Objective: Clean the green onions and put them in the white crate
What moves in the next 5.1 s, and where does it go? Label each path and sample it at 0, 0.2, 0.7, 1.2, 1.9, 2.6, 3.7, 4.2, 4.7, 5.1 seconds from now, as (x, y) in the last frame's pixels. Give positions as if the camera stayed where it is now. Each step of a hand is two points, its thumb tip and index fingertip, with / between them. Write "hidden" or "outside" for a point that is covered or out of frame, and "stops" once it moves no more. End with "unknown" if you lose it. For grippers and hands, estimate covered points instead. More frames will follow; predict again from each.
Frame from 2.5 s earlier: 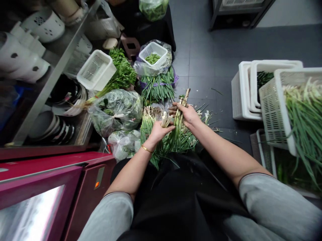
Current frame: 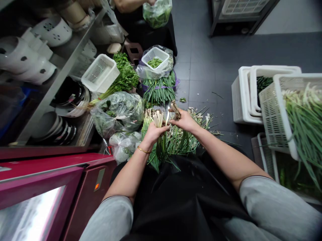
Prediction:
bunch of peeled green onions: (158, 127) (159, 127) (153, 129) (155, 126) (152, 125) (156, 128) (154, 128) (152, 127) (148, 124) (160, 128)
bunch of unpeeled green onions: (178, 115) (177, 114) (193, 109) (191, 109) (176, 115) (183, 112) (180, 114) (190, 114) (216, 103) (180, 110)
green onion with brown skin: hidden hidden hidden (165, 112) (158, 110) (172, 111) (164, 112) (167, 115) (160, 110) (171, 121)
left hand: (171, 127)/(168, 124) (171, 127)/(168, 124) (162, 121)/(161, 128) (168, 122)/(164, 121) (165, 122)/(159, 120) (167, 126)/(166, 125) (167, 126)/(163, 124) (163, 125)/(160, 123) (159, 123)/(155, 123) (171, 128)/(169, 127)
right hand: (168, 120)/(169, 113) (168, 119)/(170, 119) (189, 96)/(183, 102) (184, 99)/(177, 102) (166, 120)/(167, 113) (175, 110)/(178, 113) (168, 121)/(171, 122) (178, 113)/(183, 115) (202, 102)/(205, 103) (173, 110)/(179, 115)

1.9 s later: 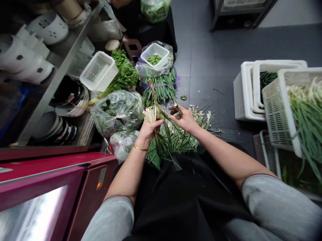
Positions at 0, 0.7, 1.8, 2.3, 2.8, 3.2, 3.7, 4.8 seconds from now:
bunch of peeled green onions: (152, 124) (157, 127) (154, 127) (152, 125) (149, 123) (161, 127) (141, 124) (149, 123)
bunch of unpeeled green onions: (177, 113) (184, 110) (181, 112) (192, 112) (219, 100) (181, 108) (209, 99) (187, 106)
green onion with brown skin: (158, 108) (173, 109) (165, 110) (167, 113) (161, 108) (172, 120) (152, 116) hidden
left hand: (165, 120)/(160, 118) (168, 125)/(167, 123) (168, 124)/(164, 123) (164, 123)/(160, 122) (159, 121)/(156, 121) (172, 126)/(170, 126) (153, 122)/(150, 123) (164, 119)/(163, 119)
right hand: (167, 118)/(168, 111) (176, 108)/(179, 111) (169, 119)/(172, 120) (179, 111)/(184, 113) (204, 99)/(208, 100) (173, 108)/(180, 114) (190, 98)/(194, 107) (177, 98)/(175, 107)

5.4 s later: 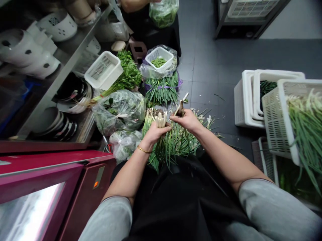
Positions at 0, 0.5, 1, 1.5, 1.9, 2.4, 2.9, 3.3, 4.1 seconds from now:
bunch of peeled green onions: (160, 129) (162, 127) (163, 128) (154, 127) (164, 130) (165, 127) (161, 127) stops
bunch of unpeeled green onions: (180, 112) (194, 105) (172, 124) (181, 117) (189, 111) (186, 108) (172, 114) (169, 112) (173, 112)
left hand: (172, 128)/(168, 127) (173, 125)/(173, 124) (170, 123)/(172, 117) (162, 121)/(163, 126) (174, 127)/(173, 123) (177, 125)/(175, 121) (173, 125)/(170, 121) (171, 123)/(166, 122) (170, 123)/(168, 122)
right hand: (172, 113)/(175, 113) (182, 103)/(183, 106) (167, 128)/(168, 128) unknown

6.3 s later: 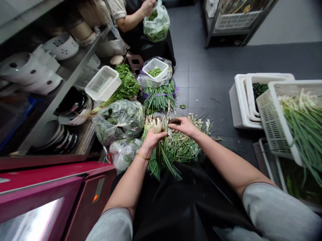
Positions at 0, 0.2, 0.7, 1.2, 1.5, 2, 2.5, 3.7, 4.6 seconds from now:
bunch of peeled green onions: (158, 134) (159, 135) (158, 134) (153, 134) (151, 133) (163, 141) (151, 133) (152, 133) (154, 137)
bunch of unpeeled green onions: (167, 125) (170, 125) (168, 125) (163, 122) (162, 122) (172, 135) (158, 121) (157, 122) (172, 131)
left hand: (170, 133)/(165, 131) (170, 135)/(166, 133) (169, 132)/(167, 130) (164, 131)/(162, 131) (161, 129)/(160, 130) (171, 139)/(169, 136) (160, 127)/(161, 127) (163, 131)/(162, 127) (162, 142)/(163, 138)
right hand: (167, 126)/(169, 125) (173, 117)/(176, 122) (170, 131)/(170, 125) (189, 106)/(191, 107) (200, 99)/(202, 97) (174, 120)/(175, 117) (180, 116)/(183, 115) (162, 131)/(165, 134) (249, 82)/(226, 83)

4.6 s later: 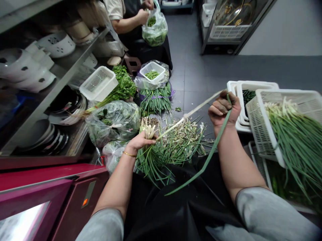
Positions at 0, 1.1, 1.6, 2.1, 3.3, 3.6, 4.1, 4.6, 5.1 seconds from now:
bunch of peeled green onions: (148, 139) (113, 145) hidden hidden (155, 166) (155, 167) (158, 169) (153, 176) (149, 177)
thin green onion: hidden hidden (160, 130) (164, 120) (171, 154) (172, 151) (173, 158) (177, 159) (175, 156)
left hand: (156, 143)/(157, 140) (117, 148)/(121, 150) unknown
right hand: (234, 90)/(215, 89) (159, 107)/(154, 111) (159, 131)/(161, 131) (161, 120)/(163, 121) (174, 156)/(175, 151) (176, 152)/(179, 155) (175, 159)/(178, 162) (252, 117)/(244, 127) (185, 163)/(180, 149)

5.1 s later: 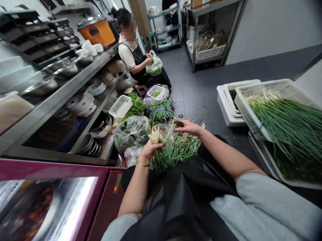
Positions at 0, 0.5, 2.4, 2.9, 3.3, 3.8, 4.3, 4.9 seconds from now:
bunch of peeled green onions: (156, 144) (156, 140) (137, 136) (139, 134) (140, 134) (137, 139) (138, 138) (140, 134)
thin green onion: hidden hidden hidden hidden hidden hidden (169, 132) (160, 120)
left hand: (165, 144)/(163, 143) (166, 138)/(164, 137) (139, 131)/(140, 134) (140, 132)/(141, 134) (145, 129)/(144, 130) (141, 132)/(141, 134) (139, 137)/(140, 139) (144, 129)/(145, 131)
right hand: (174, 131)/(173, 127) (163, 133)/(167, 134) (159, 121)/(158, 121) unknown

